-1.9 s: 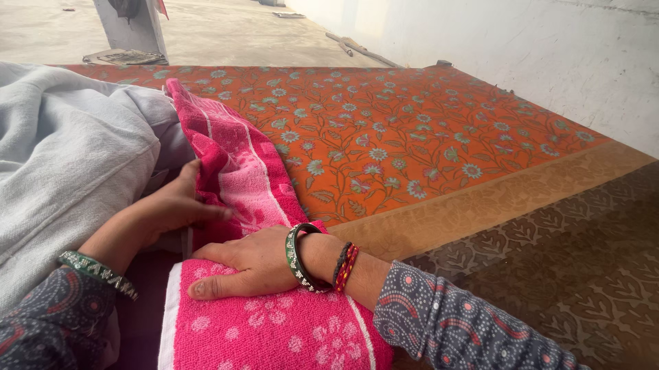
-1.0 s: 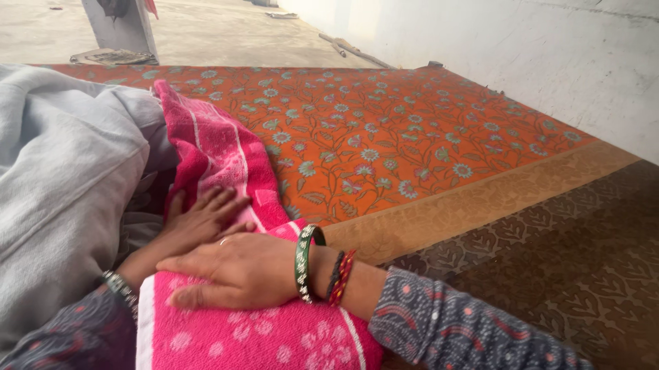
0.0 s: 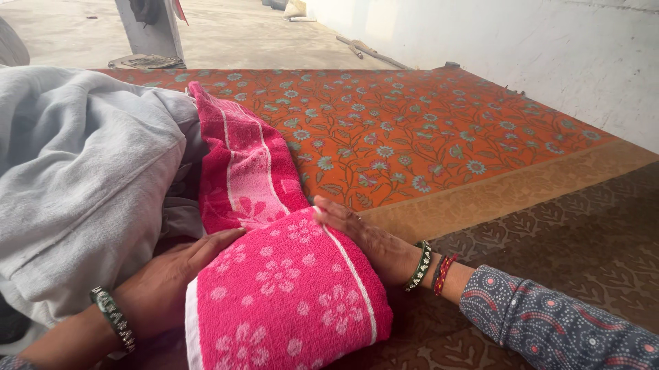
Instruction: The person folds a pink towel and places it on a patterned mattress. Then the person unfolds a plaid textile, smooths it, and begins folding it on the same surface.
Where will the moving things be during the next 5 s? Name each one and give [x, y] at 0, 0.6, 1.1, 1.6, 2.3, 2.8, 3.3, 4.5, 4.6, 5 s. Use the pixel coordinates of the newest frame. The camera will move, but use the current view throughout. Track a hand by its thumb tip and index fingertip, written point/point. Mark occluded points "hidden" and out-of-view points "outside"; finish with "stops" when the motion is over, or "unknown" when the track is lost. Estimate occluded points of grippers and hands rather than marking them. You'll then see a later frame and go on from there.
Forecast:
pink floral towel: [273, 255] [297, 290] [293, 256] [287, 232] [288, 230] [290, 250] [294, 279] [308, 296] [308, 295] [306, 288]
left hand: [225, 293]/[245, 228] outside/[263, 295] [290, 228]/[278, 194] [266, 170]/[253, 150] [275, 169]/[270, 143] [259, 226]/[258, 193] [268, 281]/[271, 235] [242, 356]/[265, 285] outside/[272, 284] [237, 338]/[255, 268]
right hand: [336, 264]/[318, 215] [383, 288]/[354, 278] [295, 239]/[283, 203] [281, 195]/[280, 168] [276, 199]/[276, 175] [293, 229]/[282, 197] [323, 258]/[310, 224] [366, 288]/[340, 256] [365, 291]/[341, 254] [366, 289]/[346, 237]

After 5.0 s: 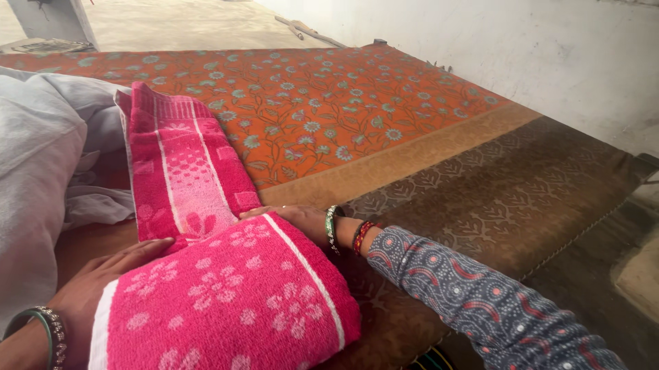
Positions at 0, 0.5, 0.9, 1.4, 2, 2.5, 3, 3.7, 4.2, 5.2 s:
pink floral towel: [214, 252] [214, 253] [214, 261] [177, 177] [190, 185] [185, 180] [183, 177] [184, 205] [230, 247] [217, 254]
left hand: [150, 308]/[165, 242] [138, 356]/[142, 269] [147, 341]/[164, 265] [127, 206]/[115, 177] [123, 189]/[133, 193] [196, 216]/[185, 170] [202, 225]/[224, 179] [211, 256]/[228, 206] [233, 232]/[224, 214] [122, 160]/[136, 156]
right hand: [268, 244]/[242, 197] [287, 259]/[265, 199] [283, 258]/[257, 229] [263, 185]/[258, 183] [246, 179]/[254, 174] [243, 181]/[231, 138] [235, 199]/[205, 169] [232, 205]/[190, 197] [223, 202]/[198, 197] [143, 221]/[139, 208]

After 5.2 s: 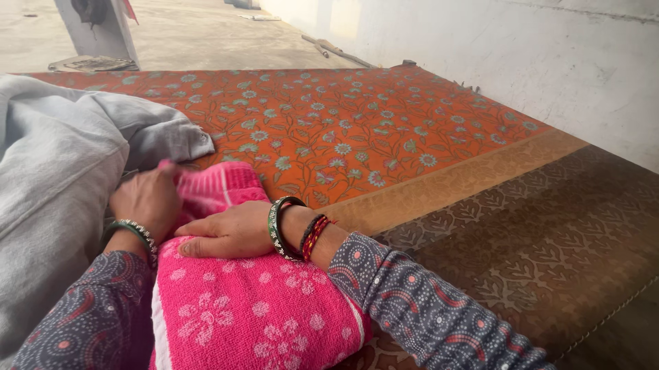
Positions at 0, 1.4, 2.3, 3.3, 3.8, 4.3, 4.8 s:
pink floral towel: [252, 283] [254, 280] [256, 291] [228, 235] [213, 190] [238, 196] [236, 209]
left hand: [166, 183]/[178, 178] [186, 255]/[191, 211] [191, 285]/[191, 217] [180, 274]/[179, 265] [168, 203]/[164, 197] [161, 197]/[130, 189] [201, 211]/[169, 163]
right hand: [188, 251]/[181, 233] [238, 218]/[233, 225] [274, 197]/[254, 215] [295, 182]/[268, 193] [276, 209]/[279, 196] [281, 201]/[286, 213] [269, 200]/[296, 152]

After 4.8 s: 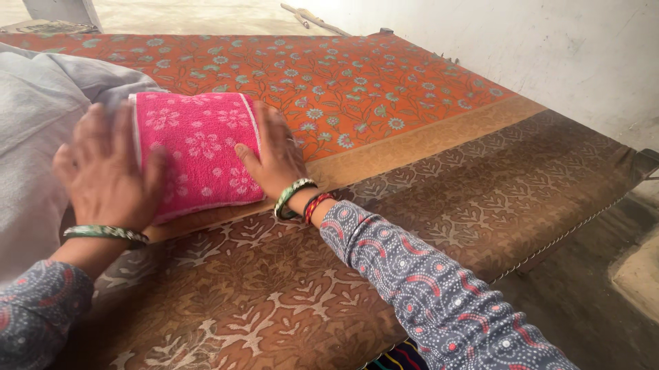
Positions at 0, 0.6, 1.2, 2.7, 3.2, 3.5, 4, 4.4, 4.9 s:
pink floral towel: [198, 154] [192, 156] [191, 161] [210, 155] [375, 135] [462, 143] [512, 141] [514, 142] [527, 137]
left hand: [161, 153]/[126, 105] [163, 153]/[114, 142] [155, 147]/[141, 170] [168, 139]/[170, 142] [357, 118]/[353, 117] [458, 117]/[452, 119] [514, 110]/[502, 115] [520, 115]/[504, 115] [569, 142]/[569, 121]
right hand: [231, 148]/[257, 102] [229, 152]/[261, 132] [242, 133]/[248, 156] [256, 125]/[253, 141] [431, 126]/[414, 135] [524, 140]/[514, 145] [587, 138]/[594, 163] [590, 142]/[605, 171] [583, 145]/[620, 131]

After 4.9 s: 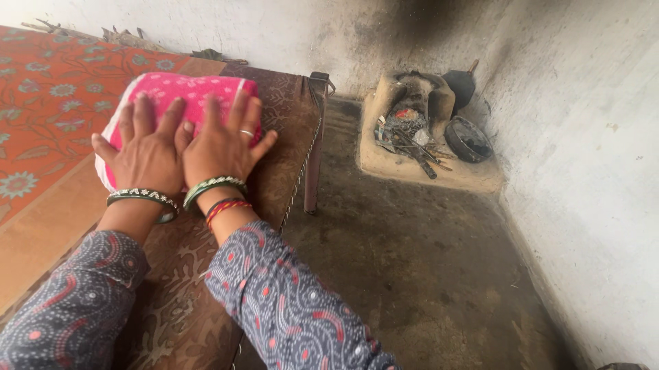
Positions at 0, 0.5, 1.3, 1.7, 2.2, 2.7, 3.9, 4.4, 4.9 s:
pink floral towel: [180, 123] [181, 130] [174, 137] stops
left hand: [183, 128]/[172, 101] [158, 163]/[145, 128] outside outside outside unknown
right hand: [196, 125]/[218, 94] [161, 146]/[165, 118] outside outside outside unknown

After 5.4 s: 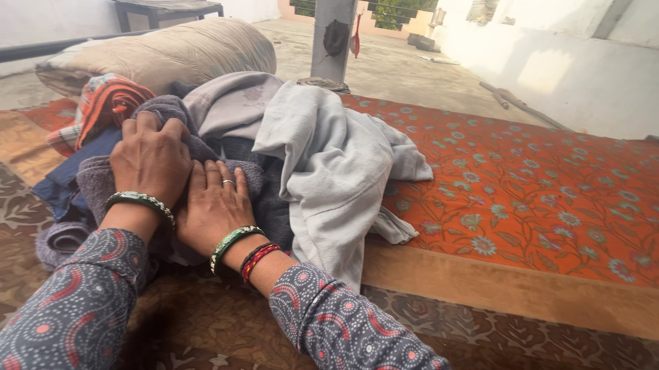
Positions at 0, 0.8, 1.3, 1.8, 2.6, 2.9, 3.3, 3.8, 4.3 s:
orange plaid cloth: [101, 108] [90, 99] [138, 86] [267, 143] [467, 270] [508, 291] [653, 300] [637, 320] [623, 334]
left hand: [182, 143]/[180, 138] [126, 104]/[126, 104] [153, 88]/[141, 82] [226, 99]/[254, 104] [369, 176]/[371, 180] [445, 201]/[433, 199] [593, 238]/[579, 194] [528, 255]/[516, 251] [547, 271]/[523, 248]
right hand: [182, 205]/[201, 160] [153, 194]/[165, 154] [162, 191]/[199, 154] [270, 191]/[324, 127] [508, 269]/[507, 262] [514, 253]/[547, 201] [642, 210]/[625, 190] [646, 224]/[628, 222] [597, 235]/[591, 238]

